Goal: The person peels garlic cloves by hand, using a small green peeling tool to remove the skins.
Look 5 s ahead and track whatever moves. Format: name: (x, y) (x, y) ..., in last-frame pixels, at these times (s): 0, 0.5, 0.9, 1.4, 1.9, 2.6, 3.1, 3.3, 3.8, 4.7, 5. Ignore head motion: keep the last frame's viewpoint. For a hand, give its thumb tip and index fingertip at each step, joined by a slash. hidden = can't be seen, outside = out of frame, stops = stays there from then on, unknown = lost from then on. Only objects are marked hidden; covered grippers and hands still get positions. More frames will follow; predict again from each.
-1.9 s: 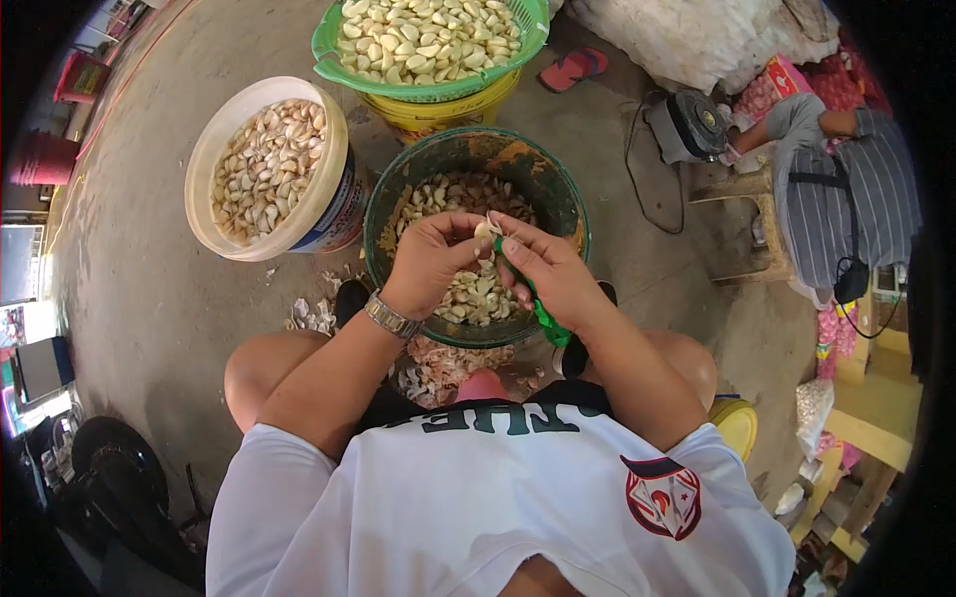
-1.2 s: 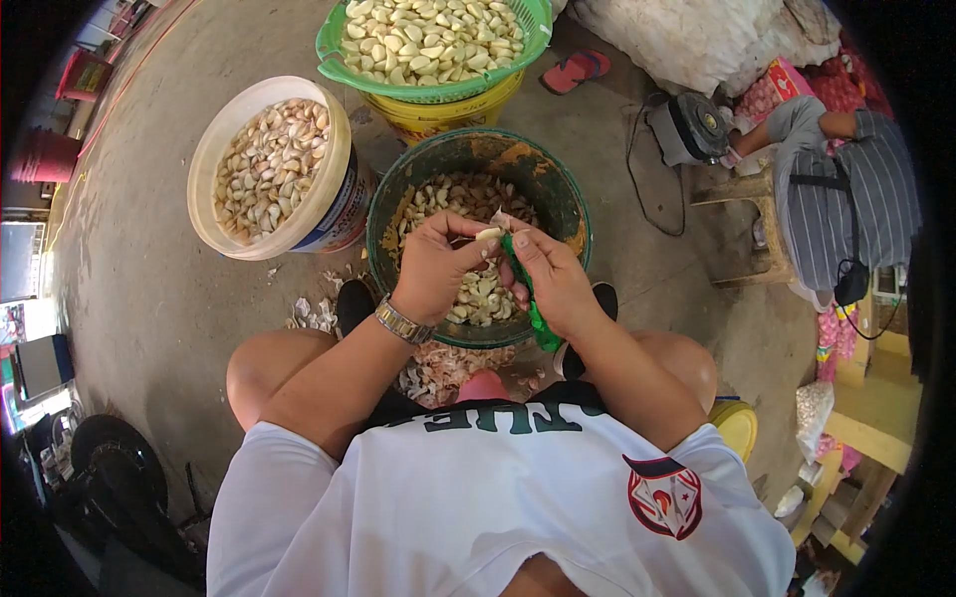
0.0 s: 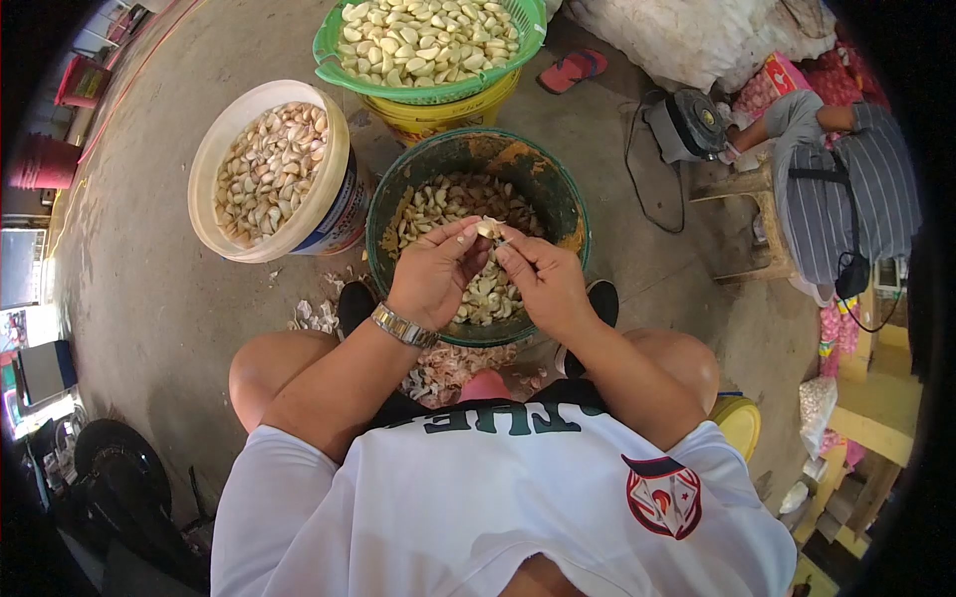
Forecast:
green peeling knife: hidden (545, 310) (555, 323) (578, 329) (604, 328) (621, 401) hidden hidden hidden (538, 370) (528, 355)
garlic clove: (487, 230) (492, 242) (500, 251) (518, 246) (563, 239) (544, 350) (357, 21) hidden hidden hidden hidden
left hand: (468, 229)/(477, 221) (490, 241)/(500, 225) (489, 260)/(500, 235) (516, 261)/(520, 231) (547, 244)/(559, 223) (532, 356)/(555, 333) (427, 53)/(408, 35) (420, 180)/(434, 159) (467, 263)/(474, 248) (487, 305)/(487, 288) (480, 299)/(473, 282)
right hand: (501, 253)/(498, 230) (523, 248)/(505, 261) (543, 254)/(518, 262) (539, 256)/(523, 237) (595, 249)/(568, 242) (639, 330)/(593, 327) (490, 397)/(488, 391) (500, 370)/(508, 361) (510, 386)/(513, 375) (507, 310)/(494, 302) (501, 305)/(488, 292)

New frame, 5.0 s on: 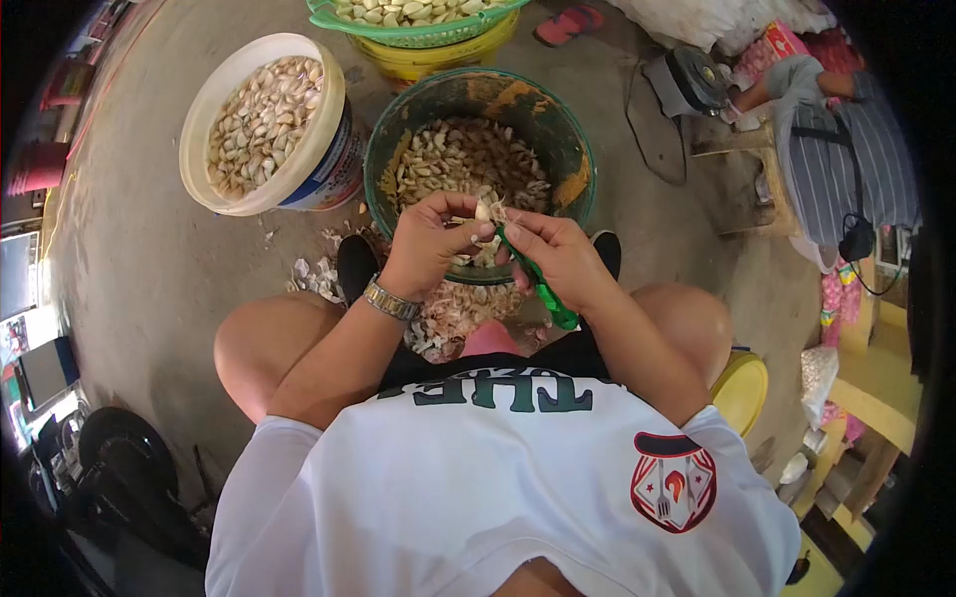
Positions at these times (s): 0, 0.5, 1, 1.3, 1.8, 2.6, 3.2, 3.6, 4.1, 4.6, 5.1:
green peeling knife: (539, 284) (546, 280) (563, 299) (550, 283) (548, 297) (552, 283) hidden hidden hidden (556, 293) (554, 293)
garlic clove: (484, 212) (493, 213) (496, 217) (496, 211) (500, 207) (506, 219) (478, 194) hidden hidden hidden hidden
garlic clove: hidden hidden hidden hidden hidden hidden hidden hidden (512, 190) (512, 226) (509, 225)
left hand: (486, 224)/(478, 209) (496, 226)/(491, 213) (500, 229)/(489, 212) (498, 226)/(495, 209) (491, 213)/(495, 199) (503, 226)/(508, 212) (471, 188)/(487, 192) (477, 44)/(464, 21) (512, 193)/(507, 193) (506, 228)/(501, 222) (503, 225)/(505, 218)
right hand: (510, 229)/(494, 219) (522, 219)/(505, 222) (515, 239)/(499, 224) (528, 222)/(512, 231) (519, 228)/(504, 232) (535, 214)/(518, 224) (506, 302)/(491, 308) (505, 317)/(507, 309) (525, 254)/(529, 265) (536, 229)/(525, 251) (527, 230)/(515, 243)

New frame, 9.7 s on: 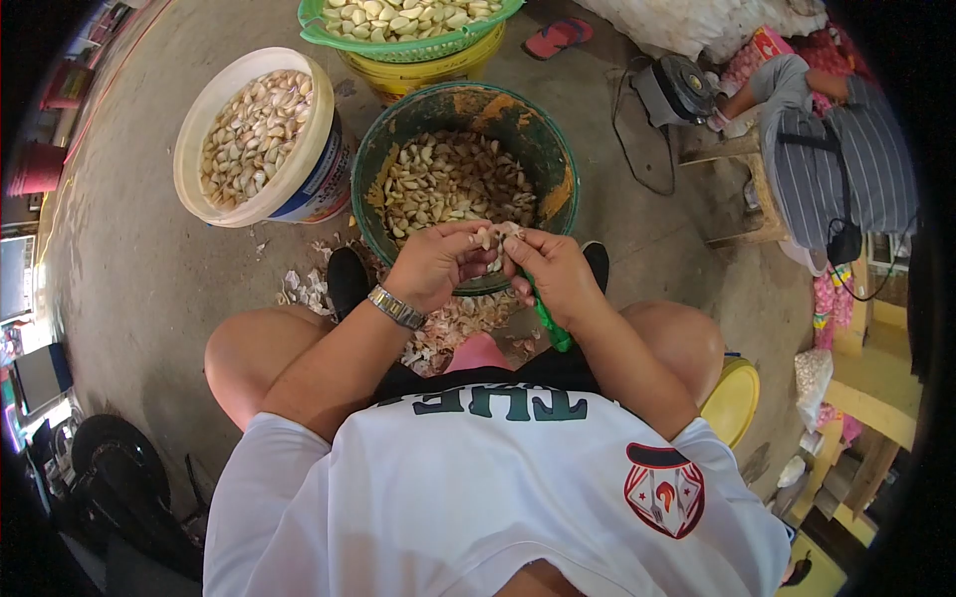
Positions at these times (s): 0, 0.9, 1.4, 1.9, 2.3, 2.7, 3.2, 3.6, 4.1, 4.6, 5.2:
green peeling knife: (542, 309) (566, 342) (562, 334) (558, 327) (491, 329) (495, 320) (541, 348) (543, 332) (548, 330) (544, 321) (543, 329)
garlic clove: (484, 237) (464, 164) hidden hidden hidden hidden hidden hidden hidden hidden hidden
garlic clove: hidden hidden hidden (494, 198) (477, 289) (466, 289) (469, 271) (482, 259) (490, 255) (498, 248) (491, 246)
left hand: (478, 234)/(489, 227) (465, 170)/(463, 168) (485, 188)/(487, 177) (499, 200)/(499, 189) (475, 289)/(480, 273) (467, 295)/(473, 280) (468, 272)/(465, 260) (482, 261)/(479, 250) (492, 258)/(487, 246) (488, 248)/(496, 239) (481, 244)/(480, 237)
right hand: (509, 243)/(504, 262) (494, 300)/(498, 314) (492, 328)/(510, 327) (504, 320)/(517, 319) (485, 348)/(499, 322) (490, 338)/(503, 319) (490, 292)/(478, 267) (501, 276)/(488, 259) (507, 270)/(493, 257) (518, 256)/(503, 244) (508, 264)/(495, 243)

